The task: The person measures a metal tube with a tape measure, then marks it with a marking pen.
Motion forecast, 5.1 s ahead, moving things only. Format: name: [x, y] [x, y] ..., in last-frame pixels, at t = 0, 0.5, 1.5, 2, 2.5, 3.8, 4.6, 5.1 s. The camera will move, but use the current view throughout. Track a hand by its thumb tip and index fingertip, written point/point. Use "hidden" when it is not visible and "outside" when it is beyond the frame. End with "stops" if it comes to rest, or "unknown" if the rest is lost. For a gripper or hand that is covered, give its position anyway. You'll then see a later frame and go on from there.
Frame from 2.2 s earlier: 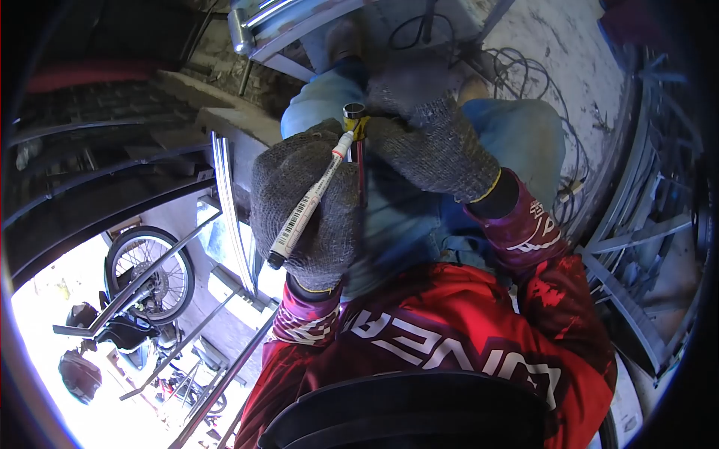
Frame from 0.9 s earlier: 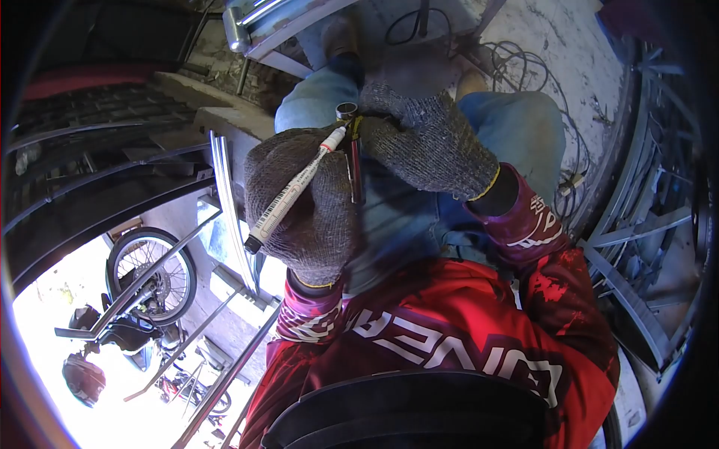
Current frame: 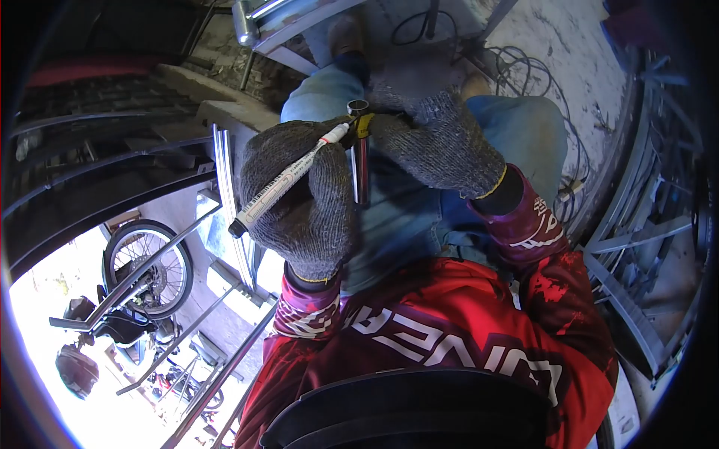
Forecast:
white marking pen: [289, 180] [282, 180] [252, 177] [280, 197] [277, 187] [277, 182] [318, 149] [317, 145]
short shiny metal tube: [361, 155] [361, 158] [394, 166] [414, 184] [412, 185] [465, 192] [506, 188] [507, 189]
yellow tape measure: [363, 126] [362, 126] [396, 116] [416, 135] [414, 136] [460, 132] [498, 130] [500, 130]
left hand: [335, 145]/[309, 131] [323, 143]/[304, 132] [281, 164]/[268, 133] [337, 172]/[318, 148] [330, 162]/[318, 138] [319, 166]/[302, 137] [387, 144]/[354, 105] [367, 144]/[355, 105]
right hand: [371, 130]/[365, 107] [372, 130]/[364, 107] [400, 121]/[393, 112] [413, 130]/[398, 118] [414, 133]/[398, 114] [449, 138]/[430, 131] [475, 103]/[434, 90] [475, 101]/[437, 94]

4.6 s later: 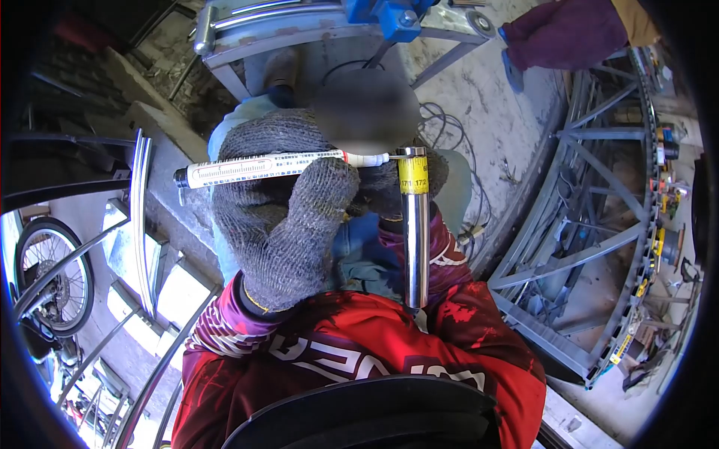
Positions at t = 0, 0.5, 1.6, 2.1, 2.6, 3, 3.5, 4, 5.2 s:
white marking pen: [281, 165] [279, 162] [274, 162] [279, 168] [218, 158] [223, 173] [232, 169] [308, 153] [301, 176]
short shiny metal tube: [416, 224] [417, 225] [426, 225] [426, 227] [371, 213] [319, 170] [331, 165] [343, 143] [345, 153]
yellow tape measure: [413, 175] [415, 175] [425, 175] [426, 178] [374, 159] [327, 137] [343, 127] [360, 117] [360, 142]
left hand: [341, 171]/[322, 133] [325, 168]/[318, 134] [329, 169]/[312, 136] [343, 172]/[331, 143] [249, 149]/[240, 127] [266, 160]/[245, 138] [266, 148]/[261, 121] [349, 162]/[335, 142] [351, 180]/[333, 167]
right hand: [397, 150]/[362, 134] [398, 148]/[365, 138] [382, 138]/[348, 141] [391, 166]/[363, 144] [365, 164]/[360, 147] [345, 135]/[355, 141] [360, 130]/[370, 133] [378, 127]/[384, 131] [363, 152]/[369, 117]

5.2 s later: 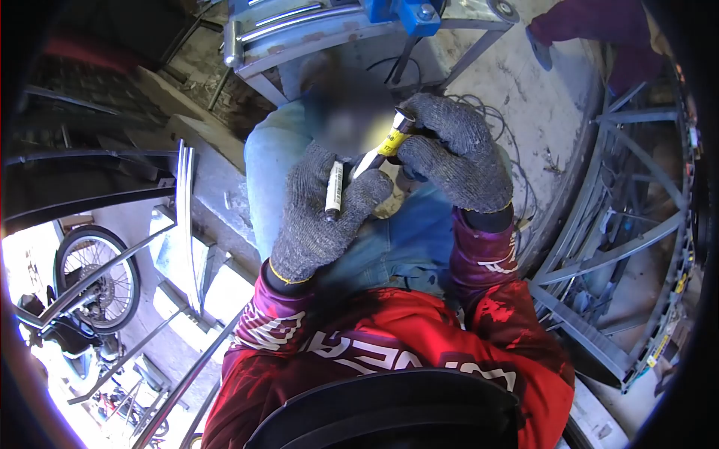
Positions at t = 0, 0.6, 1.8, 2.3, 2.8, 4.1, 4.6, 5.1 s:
white marking pen: [336, 177] [341, 195] [343, 205] [343, 175] [354, 166] [357, 173] stops
short shiny metal tube: [377, 153] [389, 161] [400, 178] [385, 163] [383, 162] [387, 168] [397, 164] [400, 161]
yellow tape measure: [392, 141] [407, 144] [417, 162] [405, 147] [398, 155] [401, 161] [411, 158] [411, 155]
left hand: [384, 179]/[367, 168] [389, 190]/[389, 183] [391, 209]/[384, 204] [388, 194]/[375, 162] [395, 179]/[381, 149] [393, 188]/[378, 158] [395, 190]/[383, 154] [400, 186]/[383, 158]
right hand: [396, 151]/[399, 116] [408, 160]/[406, 117] [414, 182]/[409, 137] [403, 159]/[402, 139] [396, 153]/[390, 130] [401, 154]/[387, 132] stops

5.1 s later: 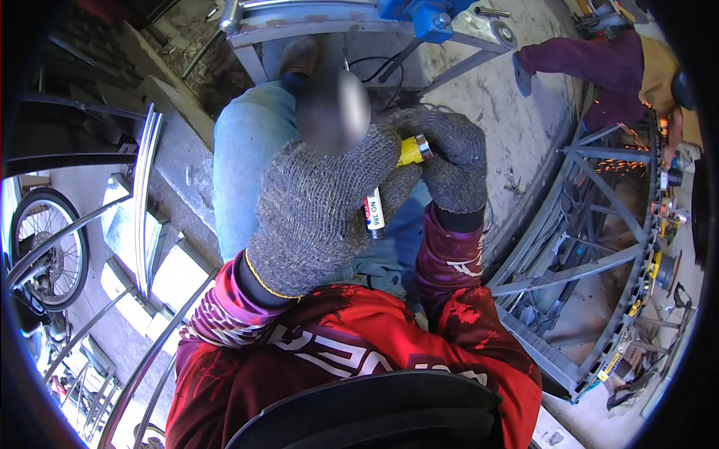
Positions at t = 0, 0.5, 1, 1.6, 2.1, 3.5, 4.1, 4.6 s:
white marking pen: [363, 157] [360, 156] [362, 156] [366, 157] [359, 154] [218, 115] [254, 139] [259, 140]
short shiny metal tube: [401, 155] [398, 154] [398, 151] [398, 149] [388, 145] [342, 178] [337, 179] [335, 177]
yellow tape measure: [410, 152] [407, 151] [408, 148] [411, 144] [401, 140] [368, 143] [357, 149] [356, 149]
left hand: [400, 179]/[389, 149] [397, 178]/[382, 153] [404, 174]/[389, 154] [414, 169]/[392, 154] [404, 165]/[385, 146] [262, 126]/[272, 88] [319, 153]/[310, 117] [323, 148]/[320, 122]
right hand: [401, 150]/[393, 125] [399, 153]/[389, 125] [404, 152]/[398, 123] [414, 143]/[406, 123] [402, 148]/[395, 123] [374, 151]/[369, 128] [363, 152]/[358, 132] [365, 153]/[356, 131]

